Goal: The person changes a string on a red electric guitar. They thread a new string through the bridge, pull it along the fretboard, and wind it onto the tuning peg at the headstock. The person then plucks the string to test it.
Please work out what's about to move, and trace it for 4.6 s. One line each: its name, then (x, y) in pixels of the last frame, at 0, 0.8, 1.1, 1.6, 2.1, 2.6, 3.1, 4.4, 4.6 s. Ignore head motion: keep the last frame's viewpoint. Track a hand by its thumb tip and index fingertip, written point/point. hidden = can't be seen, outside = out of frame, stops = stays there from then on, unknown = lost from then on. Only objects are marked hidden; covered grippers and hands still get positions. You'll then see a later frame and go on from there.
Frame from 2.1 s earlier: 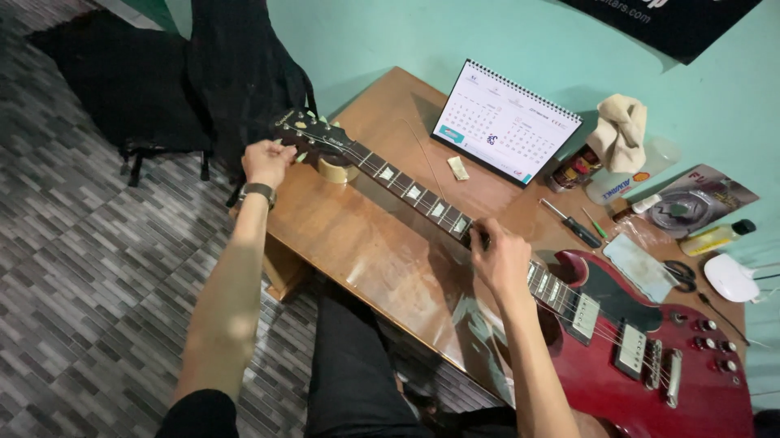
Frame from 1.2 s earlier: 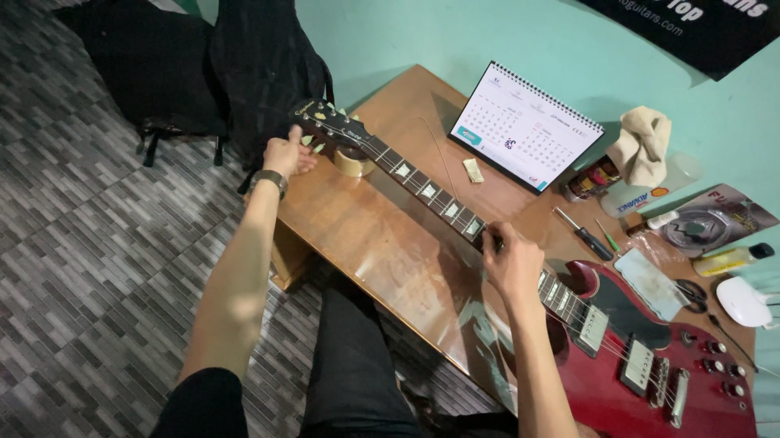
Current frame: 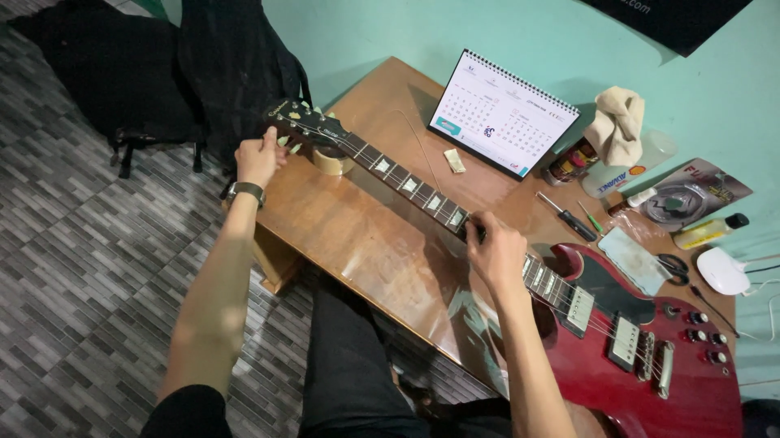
left hand: (273, 130)/(282, 149) (285, 139)/(284, 142) (285, 144)/(283, 142) (287, 133)/(283, 151) (287, 132)/(288, 150) (287, 131)/(289, 150) (287, 131)/(289, 150) (286, 144)/(279, 140) (285, 140)/(277, 138)

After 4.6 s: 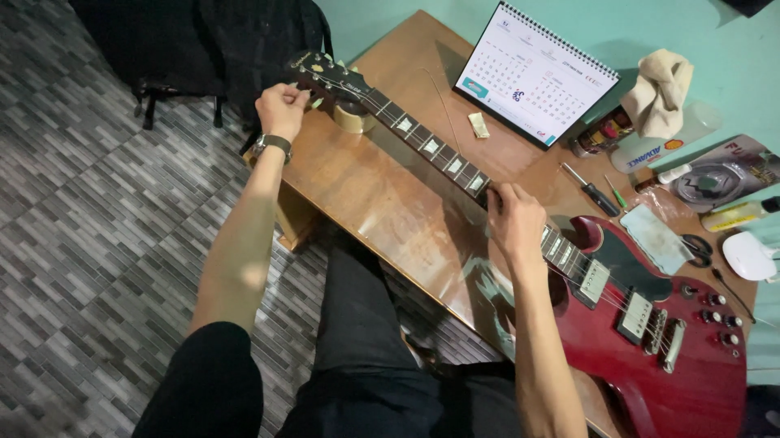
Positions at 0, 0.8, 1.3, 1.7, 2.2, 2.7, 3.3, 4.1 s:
left hand: (306, 93)/(299, 91) (311, 97)/(302, 95) (308, 90)/(306, 101) (304, 89)/(304, 101) (308, 91)/(306, 97) (306, 89)/(300, 94) (306, 85)/(307, 107) (309, 98)/(302, 94)
right hand: (488, 194)/(490, 189) (478, 199)/(483, 197) (477, 189)/(485, 191) (476, 190)/(485, 192) (466, 179)/(474, 184) (447, 161)/(454, 163) (441, 166)/(445, 166) (483, 194)/(487, 189)

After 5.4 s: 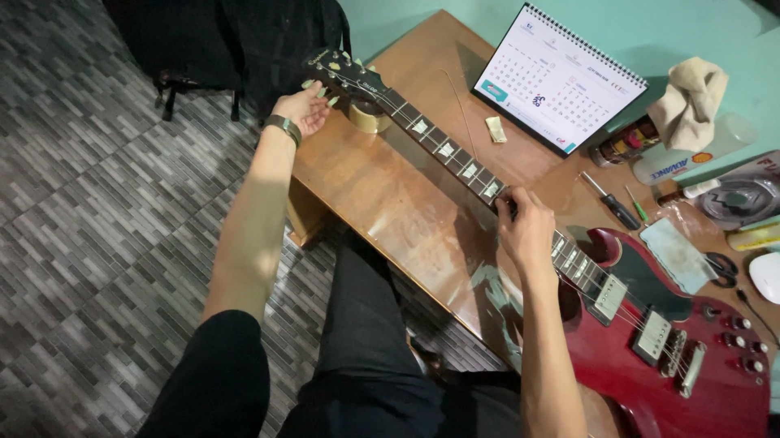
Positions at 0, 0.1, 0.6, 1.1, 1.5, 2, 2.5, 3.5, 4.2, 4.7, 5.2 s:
left hand: (321, 80)/(326, 100) (323, 83)/(325, 95) (324, 99)/(318, 93) (322, 87)/(318, 96) (321, 84)/(320, 96) (322, 91)/(319, 91) (325, 86)/(321, 94) (327, 91)/(320, 94) (325, 98)/(320, 96) (330, 91)/(319, 97) (325, 86)/(327, 101)
right hand: (503, 201)/(502, 202) (503, 202)/(501, 202) (498, 203)/(503, 200) (498, 202)/(501, 199) (498, 200)/(502, 199) (505, 199)/(503, 199) (505, 200)/(502, 199) (506, 201)/(503, 199) (460, 163)/(459, 164) stops

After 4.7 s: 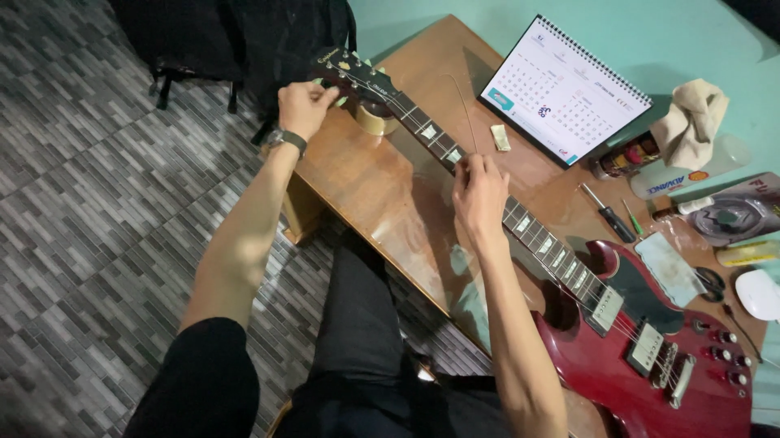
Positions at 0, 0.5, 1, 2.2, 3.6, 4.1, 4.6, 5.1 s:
left hand: (337, 90)/(325, 95) (332, 84)/(333, 100) (334, 88)/(331, 100) (332, 82)/(332, 101) (332, 86)/(330, 94) (318, 79)/(324, 93) (300, 87)/(311, 101) (409, 96)/(391, 114)
right hand: (459, 168)/(461, 166) (464, 165)/(462, 166) (465, 165)/(463, 166) (460, 167)/(459, 163) (442, 149)/(443, 146) (482, 202)/(483, 188) (576, 292)/(609, 268) outside

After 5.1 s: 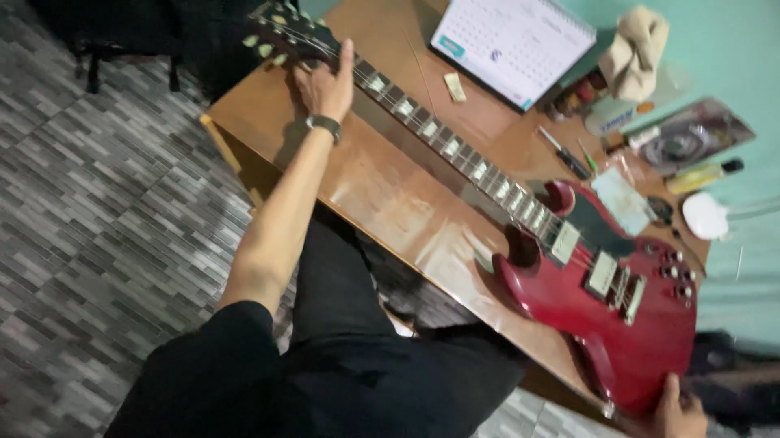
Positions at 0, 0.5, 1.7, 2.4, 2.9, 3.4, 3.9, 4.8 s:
red electric guitar: (564, 243) (563, 248) (553, 244) (567, 273) (568, 287) (565, 293) (571, 292) (562, 287)
roll of tan tape: (312, 75) hidden (322, 84) (328, 100) (323, 115) (320, 119) (309, 123) (284, 110)
left hand: (346, 45)/(334, 70) (348, 54)/(333, 79) (340, 97)/(317, 88) (342, 107)/(324, 106) (337, 121)/(319, 120) (334, 131)/(314, 118) (329, 132)/(313, 120) (328, 83)/(289, 96)
right hand: (670, 371)/(675, 394) (677, 358)/(672, 383) (466, 221)/(503, 179) (502, 242)/(522, 222) (498, 259)/(521, 241) (493, 264)/(516, 241) (665, 377)/(699, 391) (664, 422)/(659, 425)

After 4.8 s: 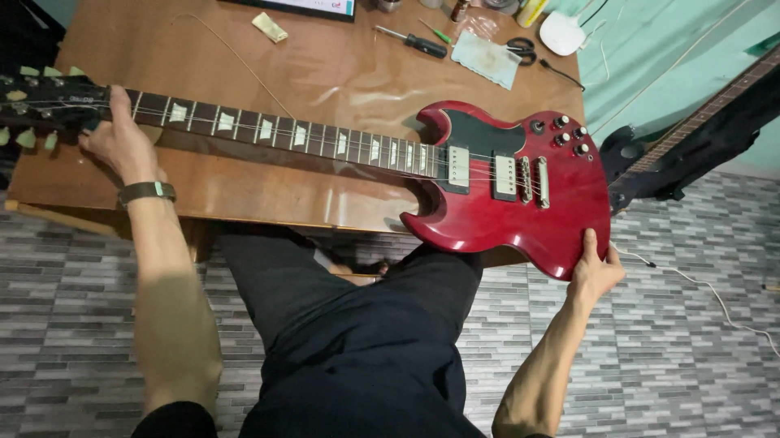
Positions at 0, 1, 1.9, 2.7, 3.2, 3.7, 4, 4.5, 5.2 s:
red electric guitar: (458, 167) (454, 170) (426, 176) (447, 169) (443, 176) (430, 174) (444, 173) (443, 178) (440, 179)
left hand: (116, 88)/(92, 125) (106, 103)/(124, 123) outside/(17, 160) (19, 140)/(15, 150) (8, 139)/(31, 146) (22, 132)/(42, 149) (35, 141)/(27, 146) (25, 141)/(32, 150) (76, 108)/(84, 111)
right hand: (591, 229)/(590, 233) (597, 226)/(607, 249) (396, 159)/(398, 146) (429, 172)/(429, 161) (429, 176)/(437, 169) (391, 176)/(392, 163) (419, 178)/(418, 166) (262, 155)/(258, 147) (186, 142)/(170, 131)

